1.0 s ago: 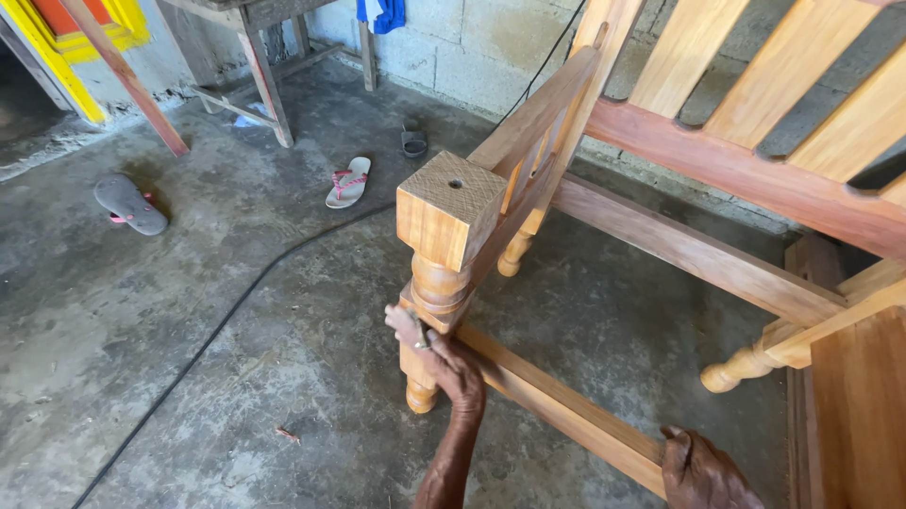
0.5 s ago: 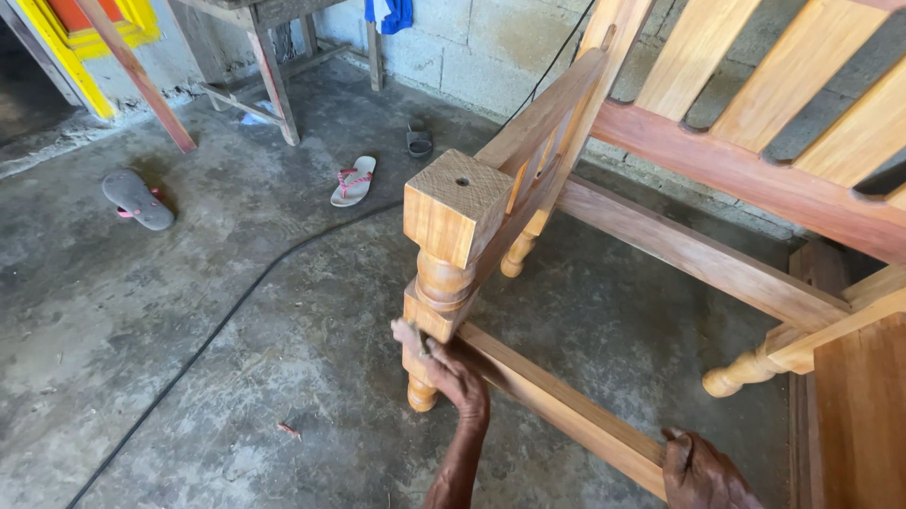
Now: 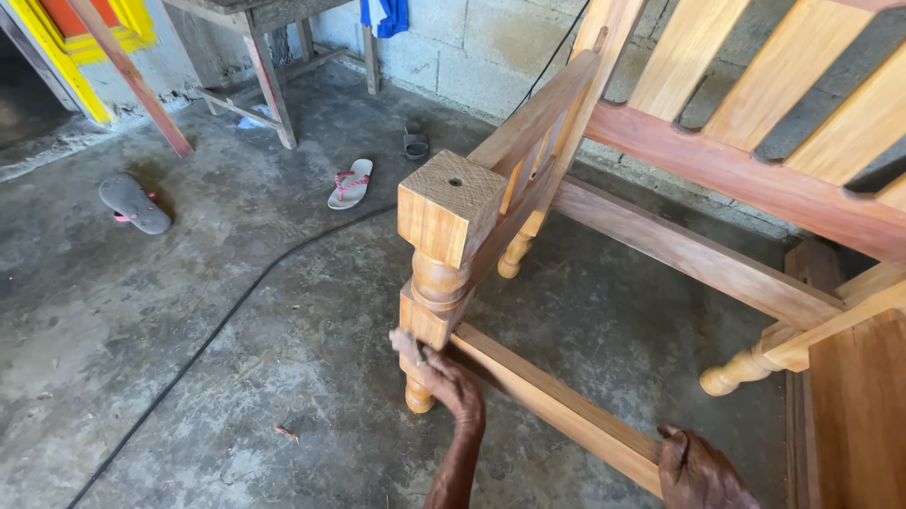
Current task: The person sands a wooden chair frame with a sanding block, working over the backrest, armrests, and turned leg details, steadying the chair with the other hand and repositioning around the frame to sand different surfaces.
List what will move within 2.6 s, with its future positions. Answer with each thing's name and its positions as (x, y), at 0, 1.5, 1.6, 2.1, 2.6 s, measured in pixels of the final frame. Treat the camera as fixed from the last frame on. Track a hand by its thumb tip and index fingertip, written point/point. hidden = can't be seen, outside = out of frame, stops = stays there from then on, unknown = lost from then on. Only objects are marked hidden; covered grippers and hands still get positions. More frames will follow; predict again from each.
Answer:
small worn sanding block: (416, 349) (409, 312) (412, 315) (424, 309) (418, 308)
left hand: (425, 353)/(400, 340) (424, 318)/(394, 297) (436, 325)/(402, 304) (442, 320)/(405, 299) (435, 316)/(398, 295)

